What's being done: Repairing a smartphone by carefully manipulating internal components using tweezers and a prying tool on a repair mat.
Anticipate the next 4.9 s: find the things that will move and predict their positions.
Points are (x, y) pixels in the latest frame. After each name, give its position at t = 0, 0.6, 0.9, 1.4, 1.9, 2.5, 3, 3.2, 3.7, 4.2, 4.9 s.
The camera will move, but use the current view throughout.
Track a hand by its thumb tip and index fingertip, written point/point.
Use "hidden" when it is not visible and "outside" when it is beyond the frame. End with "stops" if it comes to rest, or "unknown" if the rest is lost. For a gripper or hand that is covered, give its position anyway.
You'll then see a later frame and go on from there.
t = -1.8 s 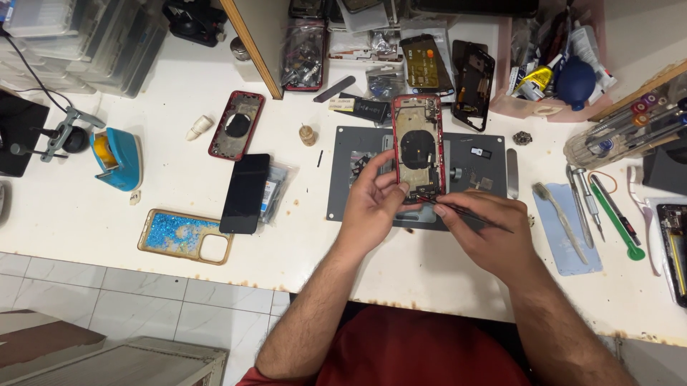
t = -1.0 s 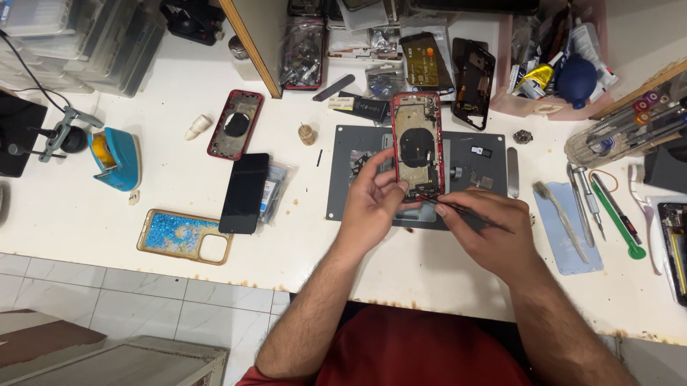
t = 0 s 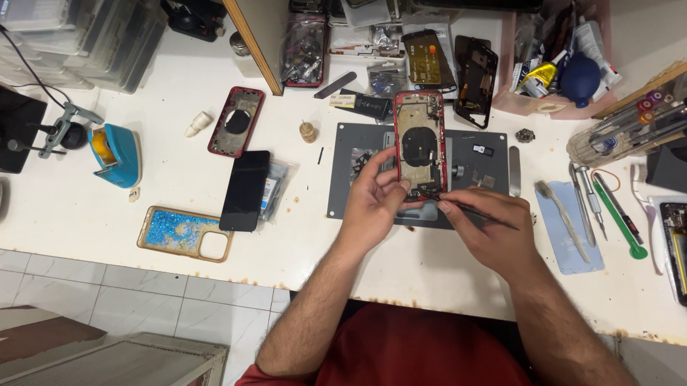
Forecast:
black tweezers: (477, 212) (487, 209) (488, 209) (490, 209) (493, 206) (489, 207) (496, 206) (494, 206) (491, 207) stops
right hand: (442, 202)/(442, 198) (451, 200)/(449, 196) (450, 203)/(451, 197) (451, 203)/(449, 199) (456, 203)/(455, 197) (455, 204)/(455, 196) (460, 204)/(460, 198) (458, 204)/(458, 197) (454, 203)/(455, 196) stops

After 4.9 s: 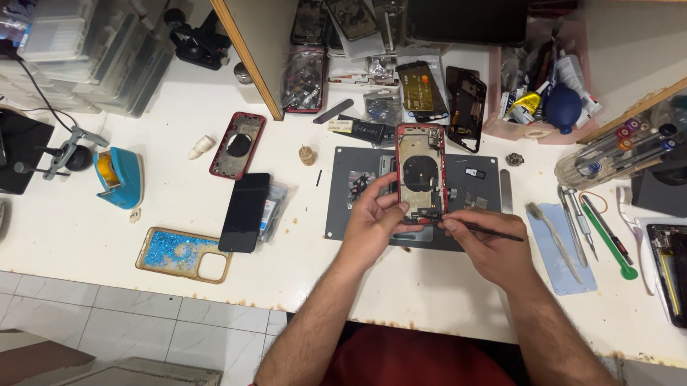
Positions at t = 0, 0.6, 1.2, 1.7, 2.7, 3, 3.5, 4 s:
red phone housing with exposed internals: (421, 173) (416, 174) (413, 172) (426, 176) (442, 175) stops
black tweezers: (481, 229) (550, 190) (556, 171) (567, 170) (500, 202) (504, 205) (499, 201) (499, 201)
left hand: (405, 208)/(401, 176) (399, 204)/(396, 175) (396, 203)/(393, 173) (405, 209)/(405, 177) (437, 209)/(416, 166) (434, 200)/(418, 164) (432, 195)/(416, 168) (422, 190)/(420, 165)
right hand: (448, 223)/(446, 218) (510, 180)/(511, 173) (535, 162)/(538, 159) (549, 159)/(550, 153) (463, 198)/(466, 185) stops

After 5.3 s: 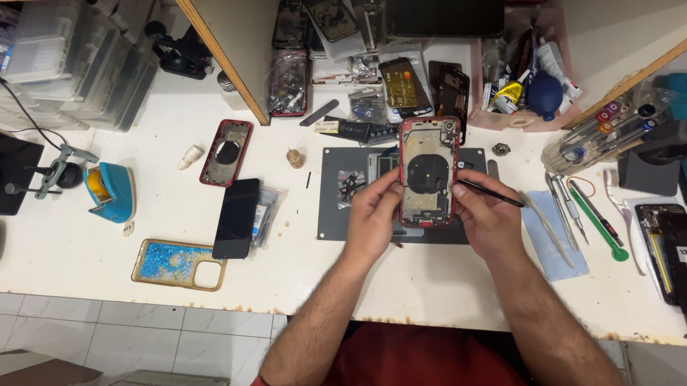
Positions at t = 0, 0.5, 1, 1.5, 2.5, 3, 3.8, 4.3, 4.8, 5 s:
red phone housing with exposed internals: (428, 172) (430, 172) (433, 172) (427, 173) (397, 191) (402, 193) (402, 193) (408, 195) (402, 190) (407, 189)
black tweezers: (489, 192) (490, 193) (493, 194) (488, 198) (531, 159) (529, 161) stops
left hand: (398, 189)/(406, 165) (403, 194)/(408, 166) (418, 203)/(410, 163) (412, 203)/(406, 165) (389, 209)/(385, 182) (397, 206)/(393, 178) (417, 241)/(373, 171) (429, 244)/(376, 173) (421, 240)/(372, 177) (421, 241)/(368, 177)
right hand: (455, 190)/(457, 175) (455, 190)/(458, 175) (457, 192)/(459, 176) (450, 194)/(454, 178) (527, 164)/(539, 181) (527, 164)/(536, 180) (554, 172)/(552, 176) (579, 223)/(577, 223) (522, 195)/(524, 186) (492, 185)/(503, 179)

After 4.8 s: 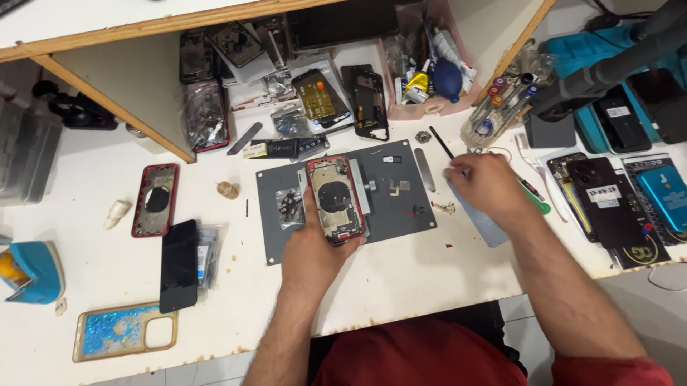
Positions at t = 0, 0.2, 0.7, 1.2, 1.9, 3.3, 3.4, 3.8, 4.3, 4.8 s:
flat metal prying blade: (424, 169) (424, 169) (427, 154) (380, 131) (359, 166) (349, 179) stops
right hand: (451, 175)/(452, 167) (425, 172)/(434, 163) (433, 153)/(425, 148) (376, 139)/(361, 130) (363, 171)/(362, 167) (355, 176)/(346, 172) (357, 175)/(347, 165) (350, 177)/(341, 150) stops

